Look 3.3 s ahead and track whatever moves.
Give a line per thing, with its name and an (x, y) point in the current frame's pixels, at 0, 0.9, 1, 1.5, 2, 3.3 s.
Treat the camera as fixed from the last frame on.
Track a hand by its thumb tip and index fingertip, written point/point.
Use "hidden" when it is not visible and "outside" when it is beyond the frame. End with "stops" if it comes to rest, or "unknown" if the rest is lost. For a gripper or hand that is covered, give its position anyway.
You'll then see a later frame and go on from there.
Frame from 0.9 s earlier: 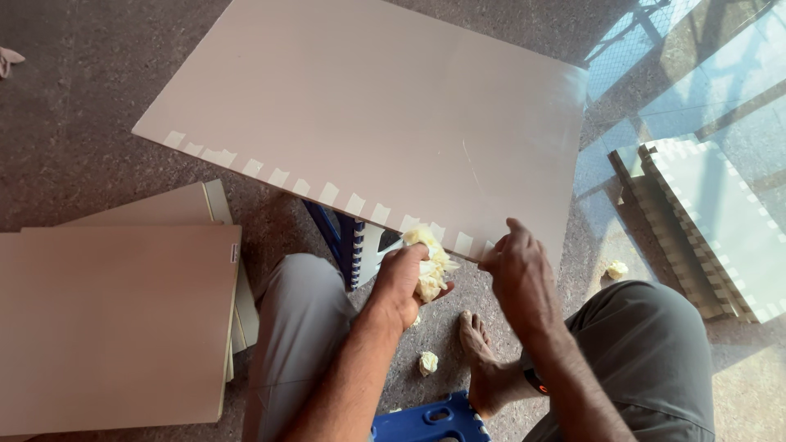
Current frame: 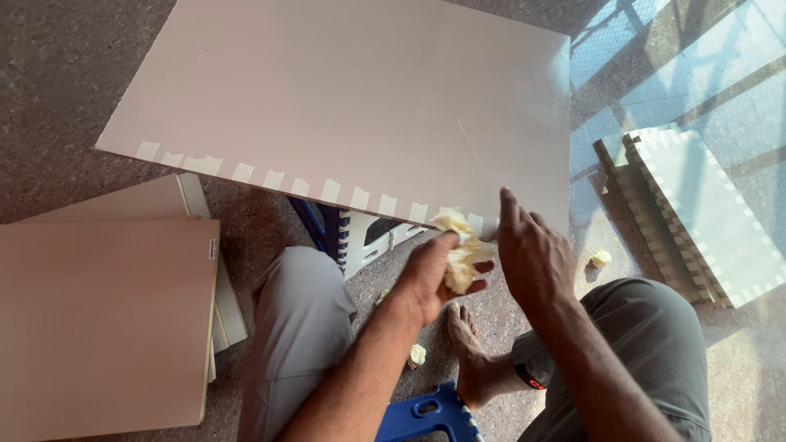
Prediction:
crumpled wad of masking tape: (461, 250) (480, 251) (482, 253) (481, 259) (492, 279) (434, 272)
left hand: (460, 235)/(476, 238) (478, 240)/(497, 245) (481, 245)/(496, 248) (481, 251)/(484, 255) (481, 280)/(474, 273) (433, 267)/(435, 243)
right hand: (508, 222)/(514, 195) (511, 243)/(523, 224) (508, 260)/(520, 246) (490, 251)/(516, 208) (496, 237)/(522, 209) (449, 240)/(479, 195)

